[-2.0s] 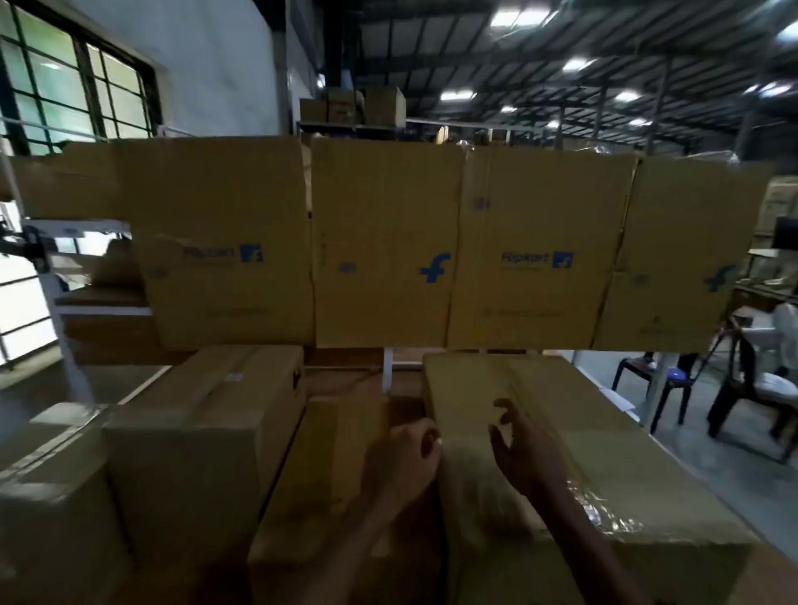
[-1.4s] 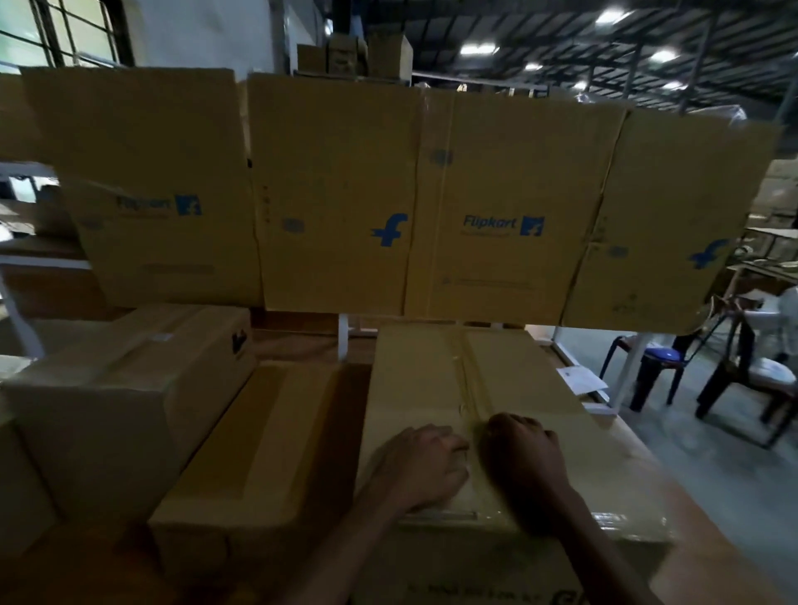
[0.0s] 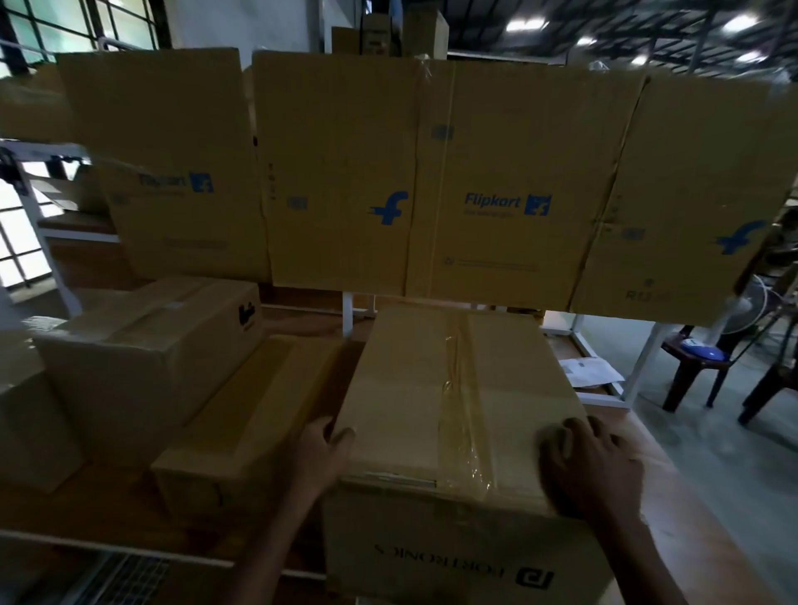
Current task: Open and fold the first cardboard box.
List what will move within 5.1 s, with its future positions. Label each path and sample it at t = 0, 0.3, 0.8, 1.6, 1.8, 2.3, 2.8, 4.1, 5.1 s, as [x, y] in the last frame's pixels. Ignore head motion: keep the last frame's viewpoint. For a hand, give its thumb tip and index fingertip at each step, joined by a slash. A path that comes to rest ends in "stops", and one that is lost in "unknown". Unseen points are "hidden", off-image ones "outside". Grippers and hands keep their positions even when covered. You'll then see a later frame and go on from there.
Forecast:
large Portronics cardboard box: [464, 452] [462, 462] [461, 465] [503, 478] [510, 484] [551, 514] [641, 553] [617, 505] outside
left hand: [352, 428]/[336, 419] [361, 432]/[354, 428] [357, 439]/[351, 439] [406, 458]/[390, 434] [416, 467]/[394, 445] [467, 487]/[441, 440] [721, 469]/[648, 404] [501, 571]/[499, 554] [647, 549]/[631, 532]
right hand: [545, 439]/[564, 429] [545, 434]/[557, 438] [558, 450]/[564, 448] [589, 463]/[596, 460] [600, 472]/[604, 473] [681, 524]/[667, 501] [761, 525]/[730, 451] [678, 487]/[673, 433] outside

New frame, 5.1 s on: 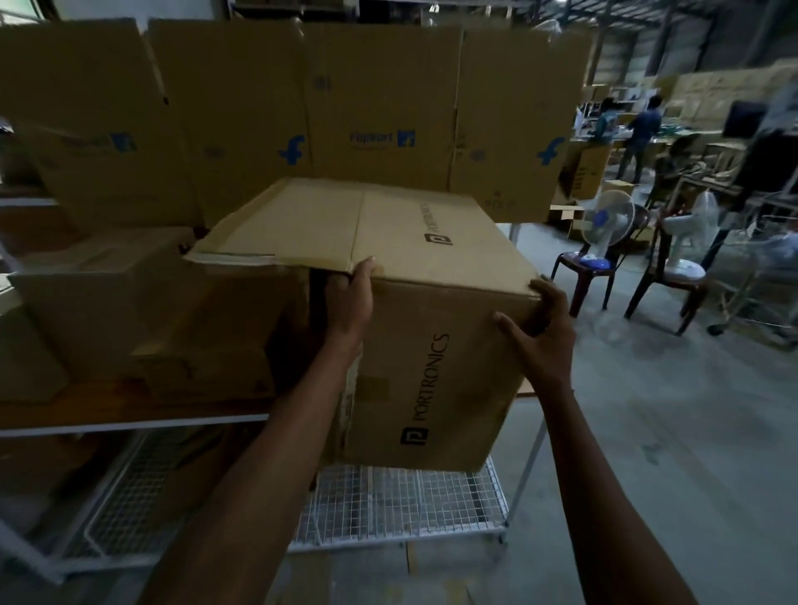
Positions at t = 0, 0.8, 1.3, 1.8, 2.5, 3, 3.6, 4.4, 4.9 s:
large Portronics cardboard box: [411, 318] [501, 322] [507, 330] [506, 321] [510, 320] [509, 310] [504, 312] [531, 316] [507, 324]
left hand: [371, 261]/[371, 262] [625, 300]/[610, 319] [641, 345]/[611, 353] [617, 335]/[608, 343] [532, 317]/[525, 308] [474, 300]/[450, 295] [463, 262]/[437, 259] [527, 332]/[511, 318] [508, 351]/[492, 327]
right hand: [495, 316]/[531, 284] [584, 400]/[596, 391] [593, 403]/[589, 407] [584, 358]/[618, 345] [555, 337]/[555, 321] [578, 317]/[608, 280] [571, 313]/[595, 284] [543, 297]/[545, 287] [526, 343]/[524, 327]

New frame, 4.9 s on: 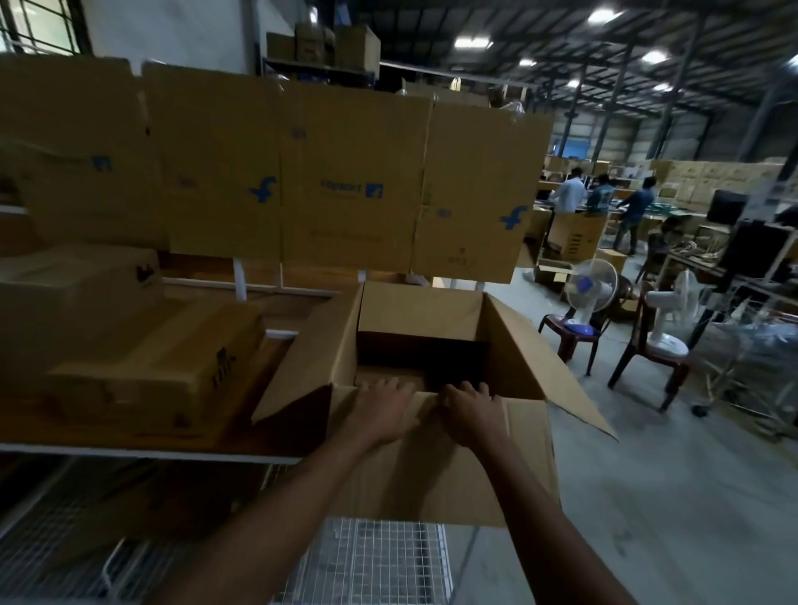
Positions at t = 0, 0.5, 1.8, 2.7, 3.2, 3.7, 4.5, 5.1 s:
large Portronics cardboard box: [424, 387] [437, 359] [436, 316] [437, 325] [428, 351] [442, 352] [447, 363] [439, 391]
left hand: [419, 416]/[411, 388] [439, 365]/[432, 363] [401, 289]/[403, 262] [439, 349]/[442, 324] unknown
right hand: [439, 410]/[443, 391] [442, 363]/[443, 359] [445, 298]/[452, 270] [433, 298]/[440, 269] [429, 299]/[434, 270] [433, 302]/[439, 277] [444, 323]/[441, 296] [475, 395]/[478, 386]

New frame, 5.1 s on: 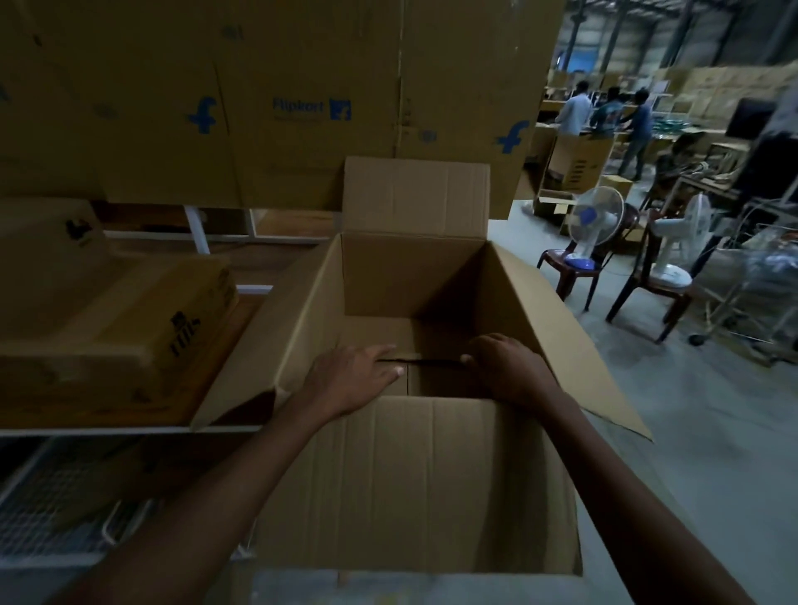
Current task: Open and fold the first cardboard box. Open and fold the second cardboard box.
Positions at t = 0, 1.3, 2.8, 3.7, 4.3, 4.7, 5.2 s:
large Portronics cardboard box: [418, 362] [451, 341] [451, 338] [363, 295] stops
flat orange-brown cardboard box: [118, 331] [118, 331] [118, 331] [118, 331] [118, 331] [118, 331] [132, 316]
left hand: [401, 366]/[394, 339] [469, 359]/[455, 331] [449, 345]/[430, 326] [172, 376]/[165, 341] [20, 375]/[18, 355] [32, 346]/[21, 332] [28, 340]/[6, 332]
right hand: [464, 359]/[468, 346] [550, 352]/[554, 342] [539, 334]/[532, 329] [226, 354]/[237, 317] [63, 371]/[69, 331] [83, 353]/[107, 325] [91, 343]/[123, 327]

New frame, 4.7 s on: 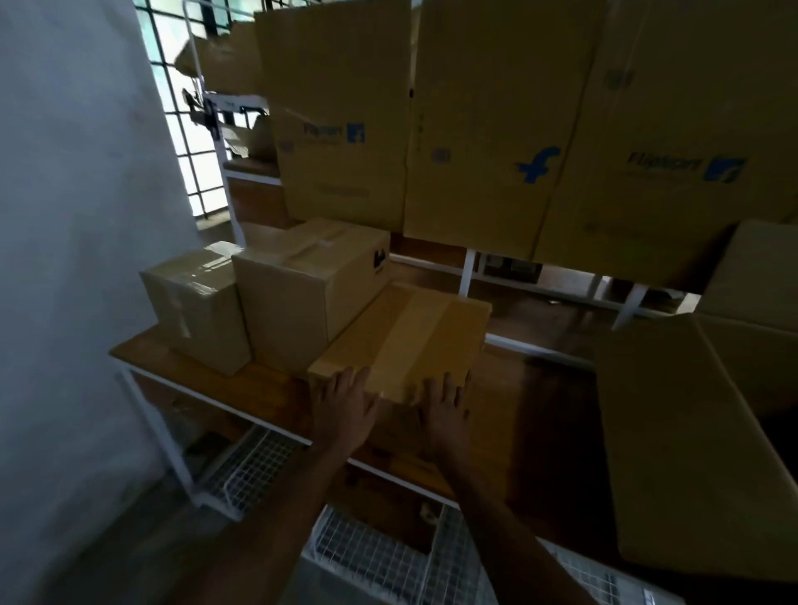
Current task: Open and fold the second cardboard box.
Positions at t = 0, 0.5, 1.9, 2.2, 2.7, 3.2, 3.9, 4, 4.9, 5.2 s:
flat orange-brown cardboard box: [401, 349] [406, 351] [439, 345] [438, 344] [437, 349] [443, 351] [436, 364] [434, 375] [462, 403] [471, 408]
left hand: [381, 392]/[365, 370] [357, 372]/[335, 355] [473, 384]/[479, 339] [457, 342]/[464, 328] [386, 329]/[362, 334] [379, 319]/[379, 328] [461, 365]/[464, 383] [475, 395]/[475, 418] [511, 439]/[499, 411] [508, 398]/[492, 396]
right hand: [413, 408]/[430, 380] [410, 392]/[432, 379] [485, 378]/[484, 369] [462, 325]/[483, 302] [445, 334]/[453, 320] [455, 339]/[467, 324] [501, 412]/[507, 382] [499, 425]/[505, 387] [574, 481]/[567, 495] [595, 480]/[591, 485]

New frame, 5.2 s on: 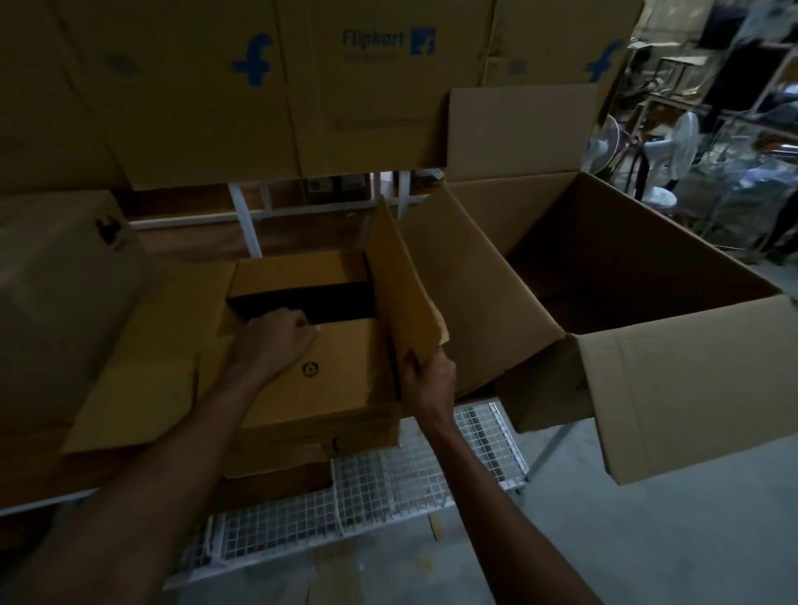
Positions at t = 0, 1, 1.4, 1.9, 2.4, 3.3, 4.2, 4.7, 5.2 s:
flat orange-brown cardboard box: [299, 349] [282, 397] [295, 380] [297, 385] [292, 373] [305, 347] [301, 364] [298, 372] [284, 400]
left hand: [320, 324]/[306, 329] [300, 494]/[305, 429] [293, 466]/[285, 417] [286, 393]/[269, 389] [290, 313]/[273, 282] [284, 273]/[274, 244] [294, 376]/[276, 340] [280, 419]/[270, 403] [205, 485]/[192, 470]
right hand: [412, 355]/[410, 361] [341, 430]/[346, 389] [364, 415]/[387, 391] [325, 391]/[343, 348] [319, 386]/[340, 340] [323, 378]/[346, 346] [307, 391]/[313, 345] [317, 424]/[330, 389] [360, 453]/[368, 432]

